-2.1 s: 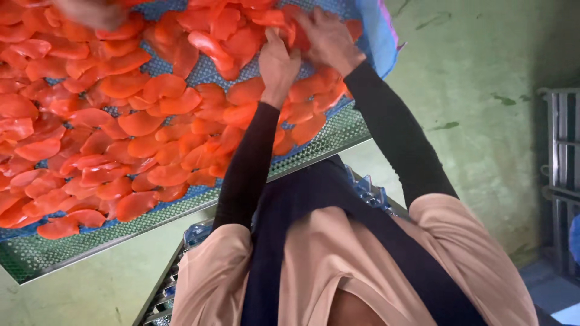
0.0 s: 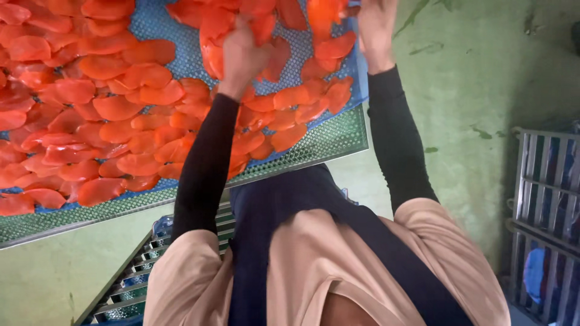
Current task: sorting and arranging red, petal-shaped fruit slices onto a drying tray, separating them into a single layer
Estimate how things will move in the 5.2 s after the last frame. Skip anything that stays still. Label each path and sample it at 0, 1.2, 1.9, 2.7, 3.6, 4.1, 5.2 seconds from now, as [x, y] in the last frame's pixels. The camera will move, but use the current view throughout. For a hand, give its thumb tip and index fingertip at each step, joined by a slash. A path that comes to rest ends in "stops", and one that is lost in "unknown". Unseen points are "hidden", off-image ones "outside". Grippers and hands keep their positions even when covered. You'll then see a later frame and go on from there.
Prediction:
left hand: [272, 43]/[249, 18] [224, 65]/[222, 54] [252, 66]/[253, 57] [292, 78]/[289, 76] [281, 56]/[284, 49] [276, 53]/[277, 48] [220, 76]/[190, 66]
right hand: [358, 0]/outside [277, 66]/[260, 52] [269, 90]/[255, 51] [325, 72]/[322, 38] [339, 38]/[341, 43] [291, 79]/[287, 25] [253, 39]/[244, 41]

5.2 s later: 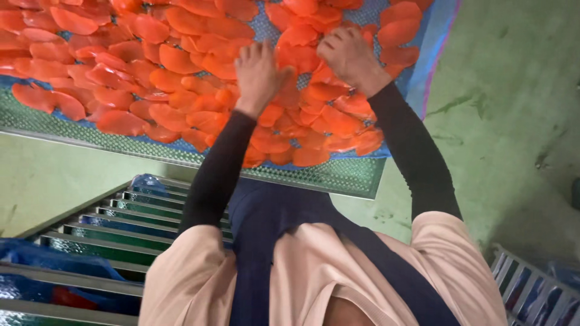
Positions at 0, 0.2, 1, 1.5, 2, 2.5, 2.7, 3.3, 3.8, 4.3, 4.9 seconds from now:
bunch of red fruit slices: [299, 41] [299, 41] outside outside outside [262, 15] [225, 6] outside [247, 7] [238, 17] [262, 34]
red fruit slice: hidden hidden hidden hidden hidden [277, 13] [288, 15] [290, 40] hidden hidden hidden
left hand: [287, 70]/[268, 49] [294, 61]/[270, 25] [286, 1]/outside unknown
right hand: [332, 54]/[324, 52] [324, 37]/[325, 29] [315, 55]/[310, 43] outside outside outside [291, 9]/[293, 3] [296, 44]/[283, 30] [291, 35]/[295, 34] [274, 39]/[276, 38] [297, 50]/[297, 52]

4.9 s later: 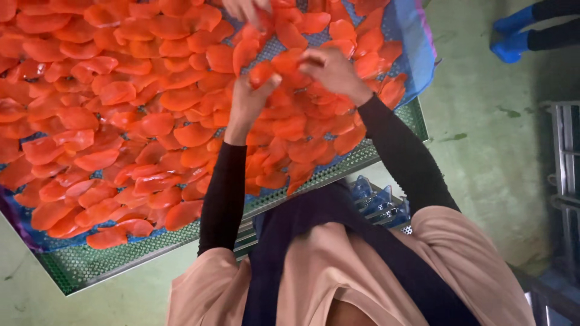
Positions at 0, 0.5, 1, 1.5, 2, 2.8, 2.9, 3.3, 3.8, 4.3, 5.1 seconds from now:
bunch of red fruit slices: [263, 74] [290, 57] [269, 48] hidden hidden hidden hidden hidden hidden hidden hidden
oval red fruit slice: hidden hidden hidden hidden hidden hidden hidden [248, 7] [252, 18] [254, 7] [244, 11]
left hand: [282, 78]/[280, 75] [293, 68]/[293, 59] [271, 56]/[270, 47] [289, 14]/[277, 10] [253, 11]/[246, 7] [252, 9]/outside [241, 6]/outside outside/[227, 17] [230, 44]/[232, 29] [278, 44]/[251, 22] [267, 71]/[251, 50]
right hand: [299, 67]/[299, 68] [298, 74]/[291, 62] [370, 31]/[364, 23] [318, 25]/[310, 11] outside outside outside/[263, 1] [245, 14]/[238, 5] [265, 1]/outside outside [259, 49]/[269, 45]

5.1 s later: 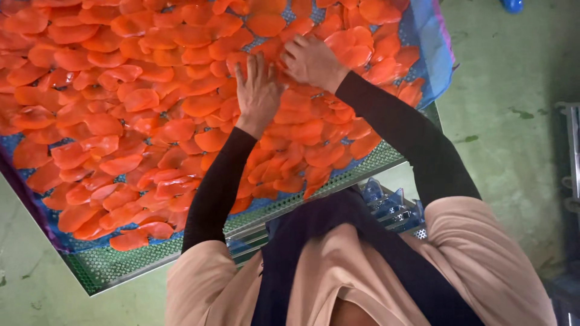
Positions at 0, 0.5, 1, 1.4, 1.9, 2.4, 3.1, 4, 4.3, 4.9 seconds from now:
orange-red fruit slice: hidden hidden hidden hidden hidden [376, 27] [424, 42] outside hidden hidden
long red fruit slice: hidden hidden hidden hidden hidden hidden hidden [364, 17] [367, 49] [366, 10]
left hand: [285, 82]/[269, 62] [292, 96]/[273, 64] [294, 127]/[285, 112] [338, 159]/[336, 157] [430, 118]/[425, 117] [455, 141]/[447, 143] [399, 65]/[373, 66] [372, 27]/[362, 31] [374, 50]/[361, 59] [374, 13]/[368, 18]
right hand: [278, 62]/[289, 58] [309, 18]/[314, 20] [342, 31]/[329, 28] [402, 40]/[393, 40] [370, 49]/[374, 38] [374, 40]/[385, 32] [426, 36]/[420, 35] outside [384, 1]/[364, 5] outside

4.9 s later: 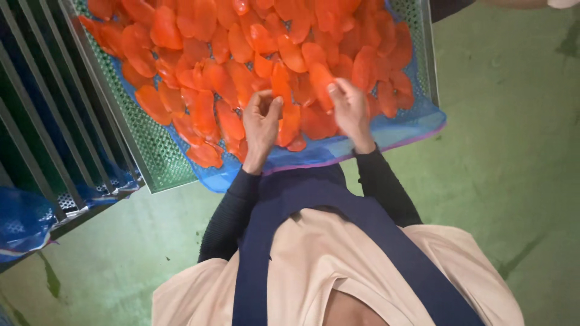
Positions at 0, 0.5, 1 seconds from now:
long red fruit slice: [281, 86] [290, 94] [290, 94]
long red fruit slice: [322, 85] [348, 69] hidden
left hand: [280, 97]/[276, 90] [274, 108]/[265, 110] [172, 186]/[156, 201]
right hand: [327, 89]/[325, 84] [353, 92]/[352, 73] [431, 77]/[436, 67]

